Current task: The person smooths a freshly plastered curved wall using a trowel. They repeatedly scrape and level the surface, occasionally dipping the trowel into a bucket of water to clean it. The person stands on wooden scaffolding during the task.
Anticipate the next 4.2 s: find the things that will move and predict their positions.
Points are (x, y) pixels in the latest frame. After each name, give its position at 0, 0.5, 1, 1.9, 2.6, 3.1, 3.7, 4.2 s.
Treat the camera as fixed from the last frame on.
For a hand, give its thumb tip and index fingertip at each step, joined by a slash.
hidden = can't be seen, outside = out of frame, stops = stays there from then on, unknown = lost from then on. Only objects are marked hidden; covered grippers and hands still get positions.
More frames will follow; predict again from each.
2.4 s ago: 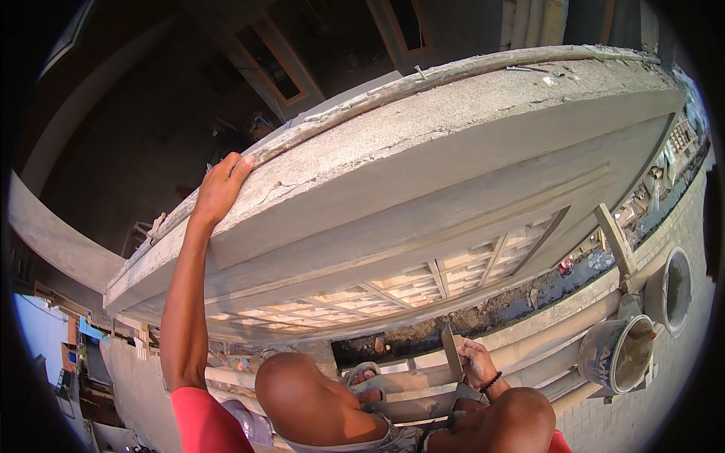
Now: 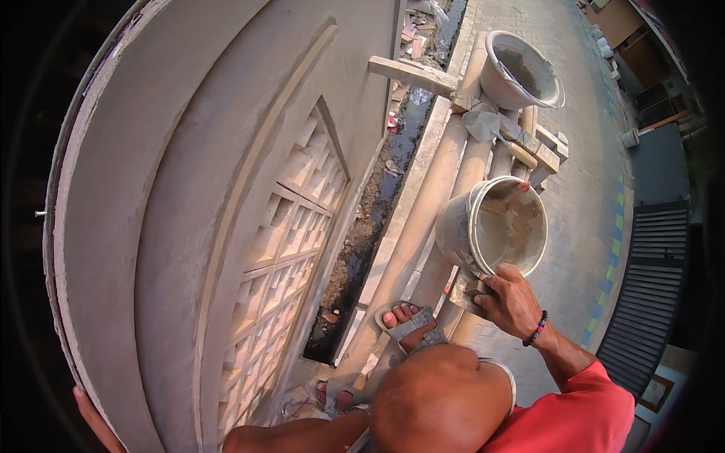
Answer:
flat rectangular plastering trowel: (468, 291) (447, 334) (555, 154) (567, 30) (607, 84) (577, 104) (587, 136) (568, 112)
white paint bucket with blue print: (493, 226) (478, 265) stops
grey wide-rimmed mortar pail: (520, 72) (520, 72) (520, 72) (533, 70) (522, 144) (496, 168) (505, 152) (505, 150)
right hand: (483, 301)/(489, 289) (457, 345)/(465, 330) (567, 139)/(560, 146) (575, 21)/(567, 24) (599, 84)/(585, 71) (582, 104)/(565, 96) (594, 135)/(580, 126) (579, 108)/(564, 99)

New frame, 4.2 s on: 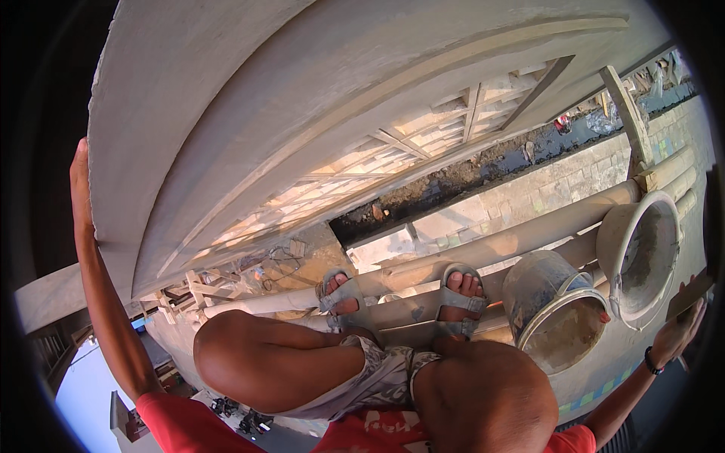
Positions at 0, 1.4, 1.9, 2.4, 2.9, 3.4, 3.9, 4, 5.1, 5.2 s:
flat rectangular plastering trowel: (690, 294) (525, 155) (481, 206) (432, 232) (391, 250) (377, 236) (355, 221) (380, 213) (74, 170) (87, 172)
left hand: (84, 143)/(97, 133) (92, 122)/(109, 124) (96, 119)/(111, 122) (60, 135)/(96, 126) (81, 201)/(104, 193) (93, 199)/(106, 201) (92, 197)/(103, 217) (100, 198)/(113, 196) (101, 195)/(119, 202) (102, 195)/(118, 202)
right hand: (696, 304)/(696, 283) (532, 160)/(526, 143) (480, 207)/(499, 193) (420, 236)/(452, 212) (370, 248)/(411, 229) (379, 237)/(382, 222) (352, 244)/(356, 208) (372, 224)/(370, 167) (49, 173)/(84, 149) (59, 175)/(92, 149)

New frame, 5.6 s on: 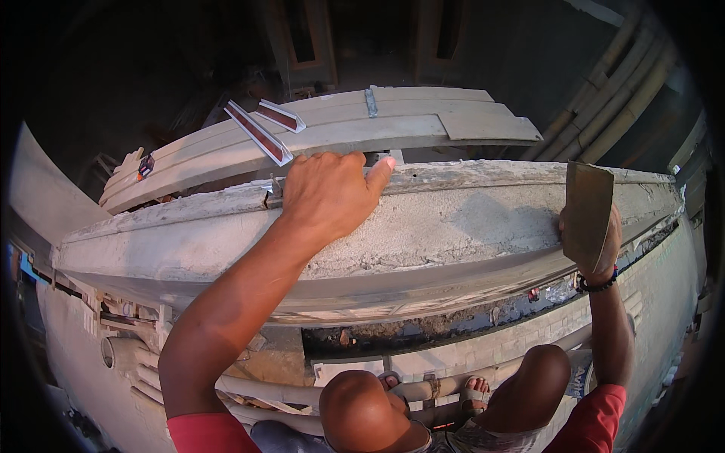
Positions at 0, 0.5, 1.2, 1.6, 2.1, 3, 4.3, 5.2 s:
flat rectangular plastering trowel: (588, 216) (594, 225) (581, 230) (570, 230) (566, 222) (549, 208) (545, 191) (552, 199)
left hand: (397, 162)/(360, 180) (391, 160)/(359, 178) (357, 158)/(327, 172) (357, 157)/(326, 170) (364, 157)/(329, 177) (369, 150)/(342, 153) (473, 377)/(463, 361) (455, 171)/(413, 140)
right hand: (611, 207)/(584, 195) (612, 221)/(585, 201) (596, 218)/(575, 211) (590, 223)/(564, 217) (583, 213)/(569, 220) (571, 194)/(556, 187) (570, 183)/(560, 163) (572, 188)/(560, 189)

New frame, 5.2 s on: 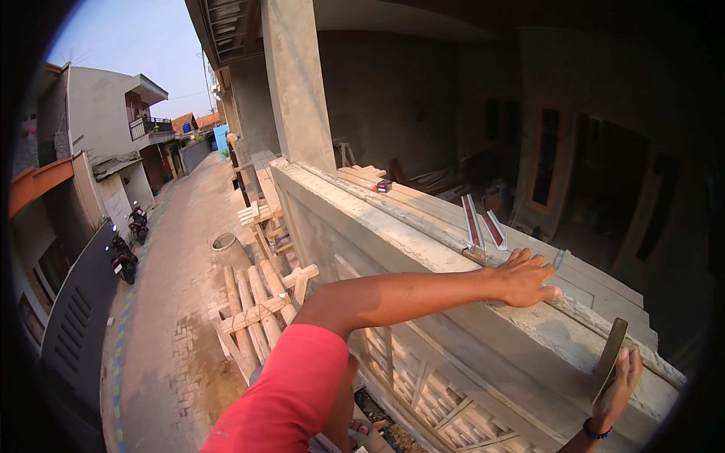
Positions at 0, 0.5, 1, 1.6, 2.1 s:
flat rectangular plastering trowel: (608, 358) (606, 363) hidden outside hidden
left hand: (556, 296)/(548, 272) (551, 300)/(534, 287) (539, 292)/(524, 278) (525, 260)/(512, 261) (520, 248)/(507, 251)
right hand: (626, 353)/(619, 355) (624, 354)/(615, 372) unknown

